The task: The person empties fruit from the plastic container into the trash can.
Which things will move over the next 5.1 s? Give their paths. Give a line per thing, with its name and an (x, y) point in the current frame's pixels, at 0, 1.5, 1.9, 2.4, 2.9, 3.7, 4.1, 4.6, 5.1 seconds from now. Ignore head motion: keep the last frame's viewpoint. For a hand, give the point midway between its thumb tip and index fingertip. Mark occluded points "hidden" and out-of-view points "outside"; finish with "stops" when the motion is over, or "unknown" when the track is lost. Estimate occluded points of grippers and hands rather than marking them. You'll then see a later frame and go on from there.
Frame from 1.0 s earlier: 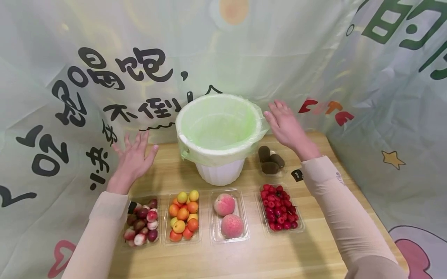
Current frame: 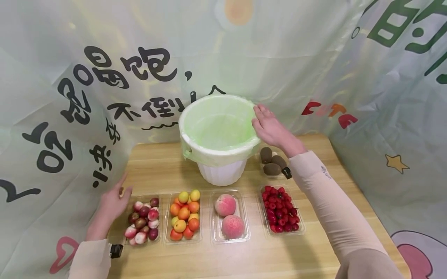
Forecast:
clear plastic container for red and white plums: (142, 221) (143, 221) (142, 221) (140, 213) (142, 194) (142, 156) (145, 139) (166, 116) (186, 109)
left hand: (129, 182) (131, 213) (130, 214) (128, 208) (128, 188) (128, 147) (131, 128) (152, 107) (174, 100)

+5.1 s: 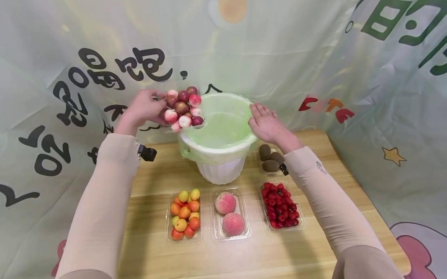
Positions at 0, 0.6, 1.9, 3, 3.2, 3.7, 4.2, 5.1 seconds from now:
clear plastic container for red and white plums: (182, 109) (203, 102) (204, 92) (203, 91) (204, 91) (202, 90) stops
left hand: (169, 100) (187, 96) (188, 84) (187, 83) stops

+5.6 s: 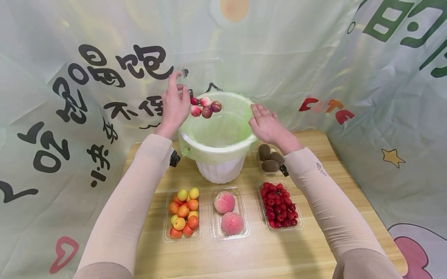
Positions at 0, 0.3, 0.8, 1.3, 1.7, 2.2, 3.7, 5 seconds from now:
clear plastic container for red and white plums: (201, 87) (202, 87) (201, 86) (201, 87) (200, 86) (198, 85) (131, 100) (138, 182)
left hand: (187, 79) (187, 79) (186, 77) (187, 77) (184, 76) (183, 76) (124, 100) (125, 174)

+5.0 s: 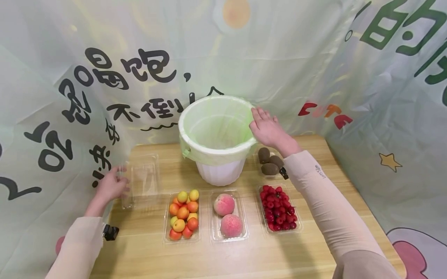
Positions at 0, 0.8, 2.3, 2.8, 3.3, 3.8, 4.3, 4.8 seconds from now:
clear plastic container for red and white plums: (140, 182) (139, 201) (139, 216) stops
left hand: (127, 175) (128, 193) (129, 204) (125, 202) (132, 191) (159, 194) (165, 199) (169, 201)

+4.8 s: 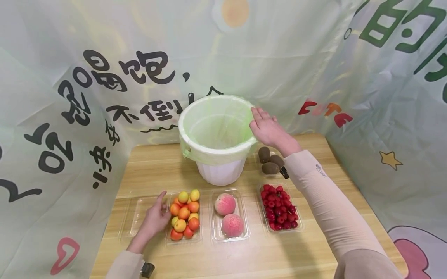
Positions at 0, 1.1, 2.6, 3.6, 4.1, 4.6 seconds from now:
clear plastic container for orange and yellow apricots: (184, 217) (185, 215) (166, 187) (155, 163) (152, 147) (155, 129)
left hand: (169, 203) (172, 209) (151, 182) (140, 160) (136, 144) (139, 127)

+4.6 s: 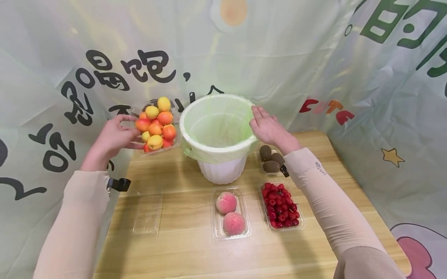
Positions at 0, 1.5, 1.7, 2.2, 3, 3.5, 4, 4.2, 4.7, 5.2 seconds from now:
clear plastic container for orange and yellow apricots: (156, 127) (199, 100) (202, 99) (204, 98) (205, 97) (204, 94) (203, 92) stops
left hand: (140, 125) (182, 97) (185, 96) (187, 95) (187, 92) (187, 91) (188, 89) stops

